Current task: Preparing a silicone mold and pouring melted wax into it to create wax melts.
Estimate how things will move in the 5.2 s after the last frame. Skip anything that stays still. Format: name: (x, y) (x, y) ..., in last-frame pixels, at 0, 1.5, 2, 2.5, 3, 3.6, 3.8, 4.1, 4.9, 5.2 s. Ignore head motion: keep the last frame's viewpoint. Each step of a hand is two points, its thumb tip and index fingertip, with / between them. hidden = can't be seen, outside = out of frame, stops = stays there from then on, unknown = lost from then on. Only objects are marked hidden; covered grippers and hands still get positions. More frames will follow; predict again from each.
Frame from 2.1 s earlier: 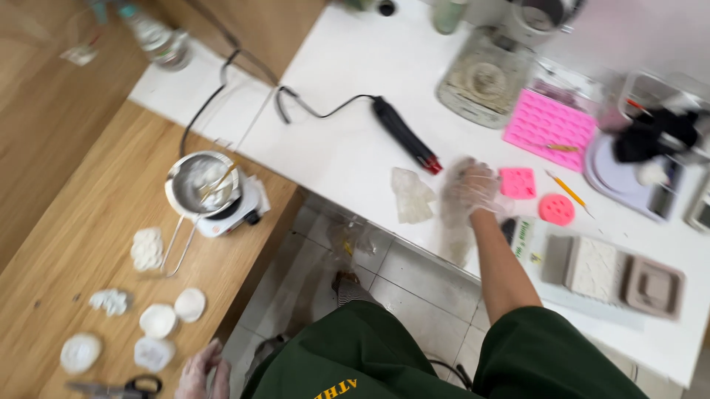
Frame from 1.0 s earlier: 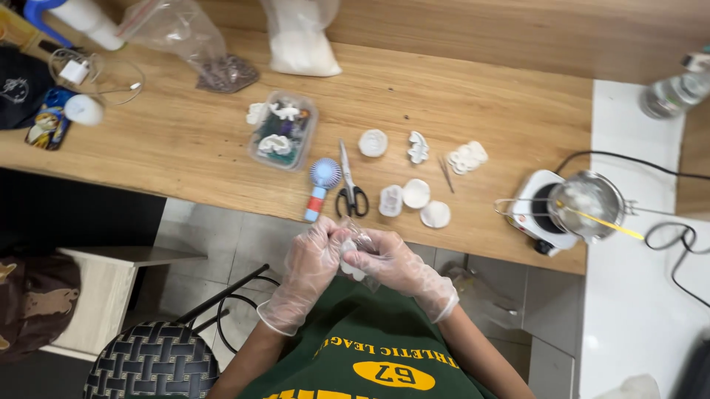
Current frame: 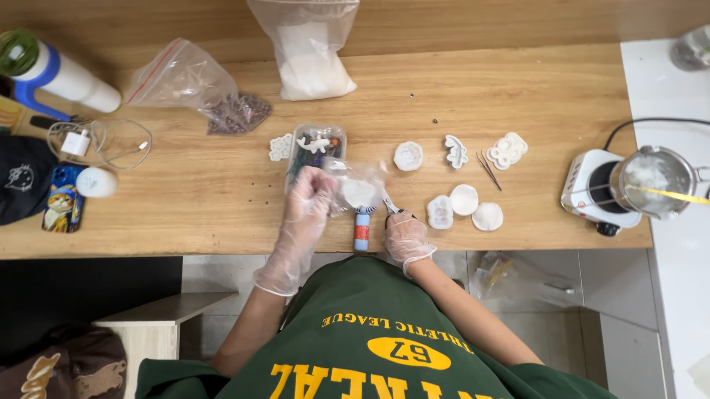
white dinosaur-shaped silicone mold: (358, 193) (405, 142) (431, 156) (430, 166) (422, 170) (408, 174) (366, 141) (360, 152) (398, 190) (413, 205)
small clear plastic wrapper: (357, 182) (404, 132) (428, 147) (430, 159) (422, 165) (407, 165) (360, 136) (356, 145) (412, 194) (413, 200)
black-handled scissors: (392, 208) (428, 253) (416, 219) (415, 213) (406, 211) (395, 204) (415, 235) (394, 220) (371, 185) (371, 185)
left hand: (335, 182)/(333, 187) (389, 134)/(390, 145) (398, 143)/(399, 155) (401, 157)/(402, 169) (398, 168)/(400, 177) (384, 168)/(384, 179) (345, 148)/(349, 160) (337, 156)/(339, 159) (415, 186)/(419, 189) (415, 189)/(412, 177)
right hand: (389, 231)/(398, 225) (470, 310)/(414, 296) (446, 274)/(393, 251) (445, 258)/(402, 253) (439, 242)/(399, 244) (430, 231)/(393, 246) (456, 258)/(417, 266) (394, 240)/(403, 244) (410, 187)/(411, 184) (425, 186)/(426, 190)

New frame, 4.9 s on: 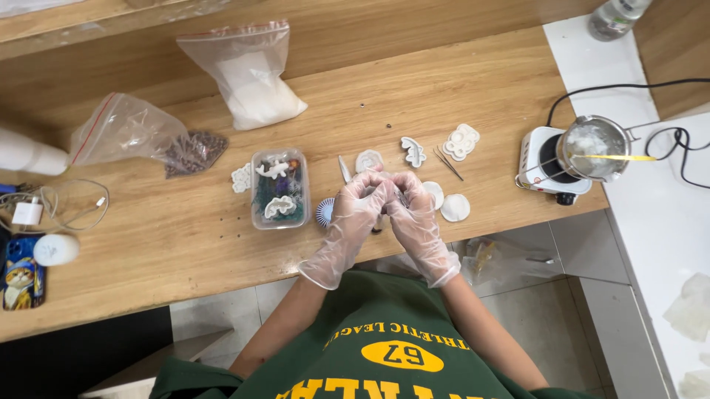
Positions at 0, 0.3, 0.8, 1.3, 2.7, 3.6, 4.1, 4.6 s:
white dinosaur-shaped silicone mold: (371, 193) (388, 205) (449, 210) (546, 250) outside outside outside outside
small clear plastic wrapper: (385, 194) (387, 199) (452, 205) (579, 267) outside (591, 355) (493, 293) (477, 282)
left hand: (387, 185)/(391, 188) (387, 188)/(383, 178) (425, 194)/(426, 185) (540, 268)/(549, 236) outside (580, 363)/(570, 356) (493, 292)/(484, 292) (478, 286)/(478, 287)
right hand: (381, 187)/(382, 184) (396, 185)/(397, 188) (481, 198)/(482, 202) (624, 257)/(661, 247) outside outside outside outside

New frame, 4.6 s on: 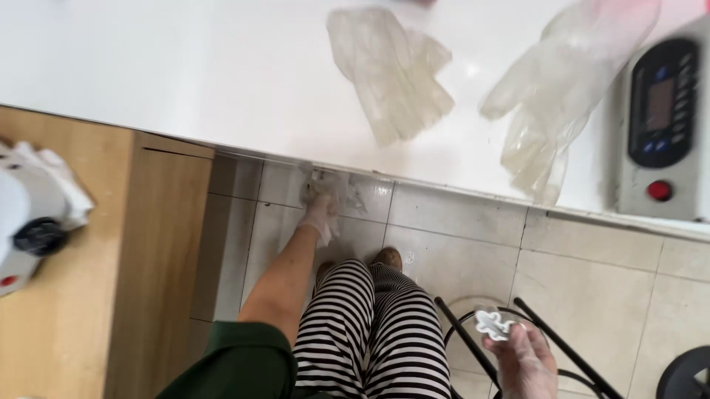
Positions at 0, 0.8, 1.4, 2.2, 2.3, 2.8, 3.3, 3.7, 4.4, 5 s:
white dinosaur-shaped silicone mold: (494, 325) outside hidden hidden hidden hidden hidden hidden hidden hidden
left hand: (331, 190)/(332, 190) outside unknown
right hand: (527, 327)/(517, 321) outside outside outside outside unknown

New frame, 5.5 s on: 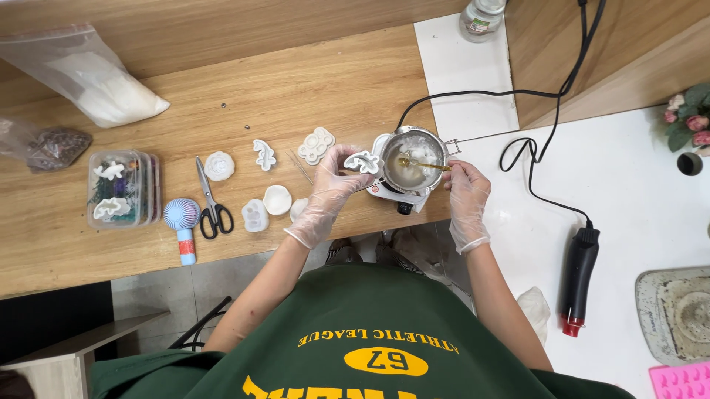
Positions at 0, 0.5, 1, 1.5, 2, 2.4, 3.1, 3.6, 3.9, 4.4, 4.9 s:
white dinosaur-shaped silicone mold: (362, 162) (376, 159) (412, 157) (404, 156) (366, 159) (368, 158) (409, 159) (379, 155) (370, 162) (396, 166) (410, 172)
long gold spoon: (426, 165) (446, 165) (449, 165) (449, 164) (434, 161) (435, 166) (447, 166) (453, 163) (431, 171) (460, 175) (443, 178)
left hand: (373, 178)/(361, 155) (384, 174)/(379, 146) (413, 173)/(412, 146) (397, 169)/(400, 150) (362, 178)/(360, 152) (365, 174)/(363, 152) (402, 175)/(407, 151) (373, 172)/(374, 150) (363, 175)/(364, 154) (389, 179)/(392, 160) (403, 185)/(406, 165)
right hand: (454, 166)/(446, 164) (490, 169)/(479, 166) (482, 181)/(474, 173) (493, 180)/(484, 173) (461, 162)/(453, 160) (472, 168)/(463, 167) (486, 182)/(477, 174) (490, 170)/(481, 166) (461, 170)/(452, 168) (508, 180)/(497, 177) (478, 190)/(471, 182)

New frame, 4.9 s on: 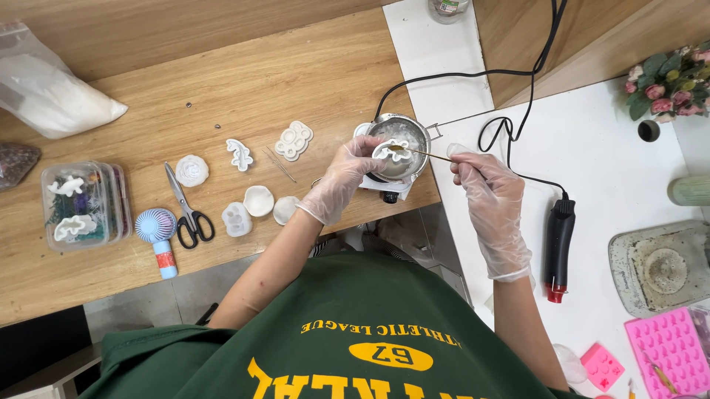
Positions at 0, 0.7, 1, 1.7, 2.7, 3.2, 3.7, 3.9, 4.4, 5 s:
white dinosaur-shaped silicone mold: (392, 151) (382, 144) (377, 141) (378, 142) (377, 141) (360, 140) (380, 143) (385, 141) (373, 136) (366, 133)
long gold spoon: (426, 154) (448, 142) (449, 148) (435, 156) (426, 151) (409, 156) (435, 144) (431, 145) (451, 140) (443, 144)
left hand: (386, 163)/(388, 143) (376, 158)/(379, 135) (370, 153)/(371, 131) (372, 157)/(371, 135) (371, 152)/(372, 131) (356, 155)/(354, 133) (374, 157)/(374, 138) (379, 154)/(378, 136) (367, 148)/(365, 126) (360, 146)/(358, 122)
right hand: (461, 164)/(453, 156) (497, 155)/(487, 150) (493, 158)/(484, 153) (470, 162)/(463, 158) (456, 154)/(450, 150) (440, 156)/(433, 152) (482, 148)/(472, 144) (474, 152)/(465, 147) (500, 152)/(491, 147) (492, 155)/(483, 150)

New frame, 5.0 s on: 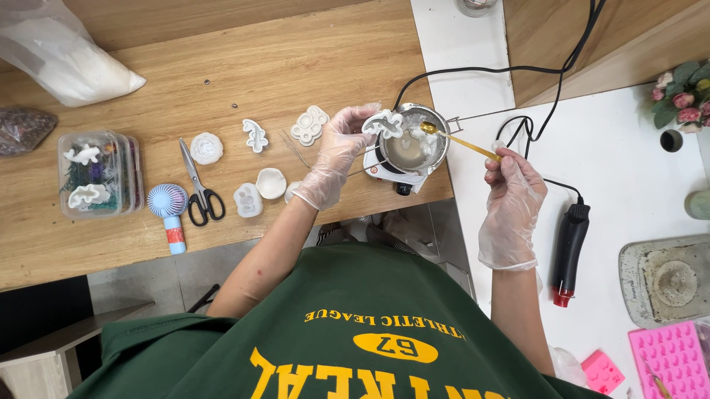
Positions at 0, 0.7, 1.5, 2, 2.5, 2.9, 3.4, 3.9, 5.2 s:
white dinosaur-shaped silicone mold: (383, 124) (386, 126) (402, 131) (403, 132) (388, 136) (383, 134) (399, 133) (379, 127) (401, 134)
long gold spoon: (460, 141) (427, 150) (451, 139) (458, 135) (432, 156) (444, 150) (448, 141) (439, 153) (462, 139)
left hand: (375, 137)/(376, 113) (379, 140)/(377, 119) (395, 142)/(394, 125) (395, 144)/(394, 129) (382, 148)/(383, 128) (376, 146)/(377, 126) (391, 144)/(391, 127) (372, 140)/(372, 122) (393, 144)/(392, 129)
right hand: (510, 155)/(501, 150) (459, 151)/(451, 147) (496, 149)/(486, 143) (504, 150)/(495, 143) (465, 157)/(457, 154) (483, 155)/(474, 152) (493, 154)/(484, 148) (476, 158)/(468, 155) (511, 155)/(501, 147)

